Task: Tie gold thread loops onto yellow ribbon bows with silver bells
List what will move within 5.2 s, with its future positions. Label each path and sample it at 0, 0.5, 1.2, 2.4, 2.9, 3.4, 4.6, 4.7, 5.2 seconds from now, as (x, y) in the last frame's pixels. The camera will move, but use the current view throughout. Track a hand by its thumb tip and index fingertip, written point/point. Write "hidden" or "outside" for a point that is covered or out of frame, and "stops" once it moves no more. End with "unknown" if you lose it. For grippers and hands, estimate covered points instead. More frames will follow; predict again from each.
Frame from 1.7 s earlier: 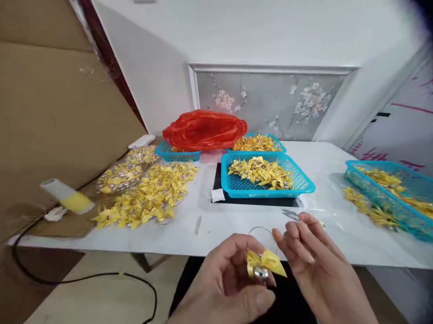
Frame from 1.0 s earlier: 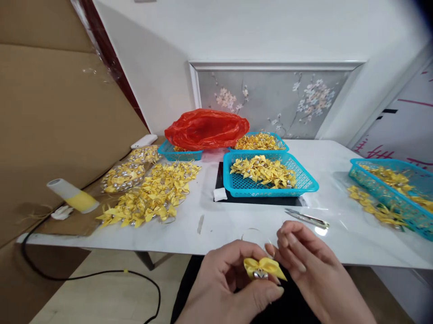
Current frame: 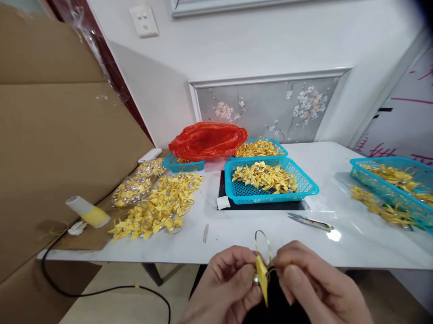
yellow ribbon bow with silver bell: (261, 274) (267, 271) (272, 273) (270, 264) (274, 262) (264, 261) (259, 264) (259, 264) (259, 270)
gold thread: (264, 236) (278, 260) (263, 245) (277, 282) (271, 288) (242, 249) (240, 243) (240, 243) (244, 245)
left hand: (256, 267)/(256, 262) (246, 248)/(265, 251) (266, 263)/(261, 245) (264, 265)/(267, 275) (266, 274)/(277, 284) (270, 272)/(272, 287) (261, 258)/(254, 281) (261, 258)/(255, 280) (257, 258)/(258, 282)
right hand: (283, 262)/(274, 276) (262, 246)/(264, 263) (266, 243)/(266, 258) unknown

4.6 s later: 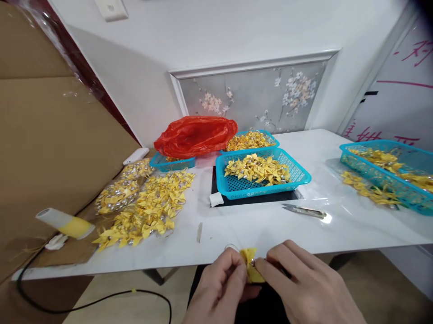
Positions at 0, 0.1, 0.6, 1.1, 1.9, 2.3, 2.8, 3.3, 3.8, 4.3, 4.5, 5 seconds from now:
yellow ribbon bow with silver bell: (252, 265) (252, 266) (253, 272) (257, 277) (255, 276) (257, 272) (248, 263) (250, 262) (239, 254) (249, 255) (256, 258) (251, 254)
gold thread: (231, 245) (231, 245) (236, 246) (238, 249) (240, 243) (239, 243) (266, 259) (266, 256) (266, 259) (280, 261) hidden hidden
left hand: (253, 260)/(247, 284) (253, 260)/(249, 282) (249, 260)/(253, 283) (256, 267)/(256, 291) (253, 265)/(256, 283) (251, 265)/(250, 288) (239, 250)/(241, 268) (245, 255)/(240, 268) (241, 250)/(224, 259) (246, 255)/(257, 259) (253, 254)/(259, 267) (252, 239)/(250, 259)
right hand: (273, 273)/(258, 271) (276, 273)/(259, 272) (268, 274)/(263, 285) (266, 272)/(256, 279) (263, 271)/(244, 263) (264, 258)/(262, 270) (274, 246)/(274, 258) (276, 246)/(274, 255) (291, 250)/(289, 259) (313, 251)/(309, 262) (309, 226)/(305, 228) (307, 219)/(299, 217)

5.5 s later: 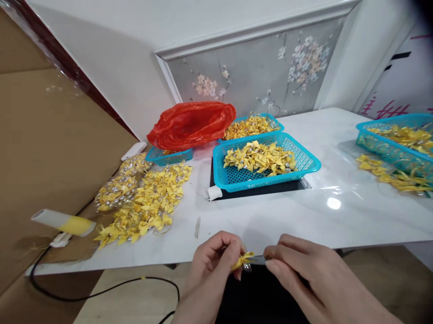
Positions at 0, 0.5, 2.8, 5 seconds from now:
yellow ribbon bow with silver bell: (244, 261) (251, 270) hidden hidden
metal thread snips: (260, 259) (257, 260) (295, 212) (336, 212)
left hand: (244, 239)/(244, 259) (247, 245)/(247, 265) (152, 206)/(158, 212) (216, 196)/(215, 187)
right hand: (270, 257)/(268, 275) (268, 256)/(270, 281) (296, 224)/(287, 211) (272, 287)/(282, 304)

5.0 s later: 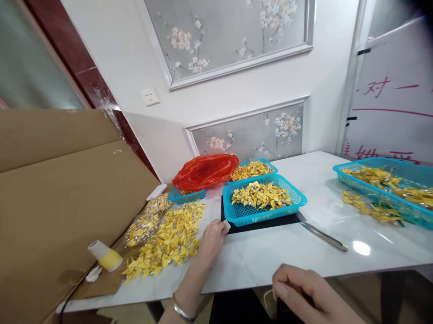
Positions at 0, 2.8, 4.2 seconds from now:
gold thread: (266, 295) (267, 279) hidden
left hand: (231, 228)/(230, 220) (262, 282)/(250, 284) (269, 192)/(270, 192)
right hand: (271, 282)/(284, 306) (273, 256)/(272, 271) unknown

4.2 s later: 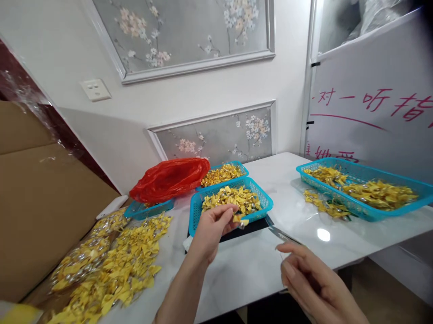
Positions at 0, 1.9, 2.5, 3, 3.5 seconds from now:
yellow ribbon bow with silver bell: (239, 219) outside outside outside outside
left hand: (235, 207)/(238, 206) outside outside outside outside

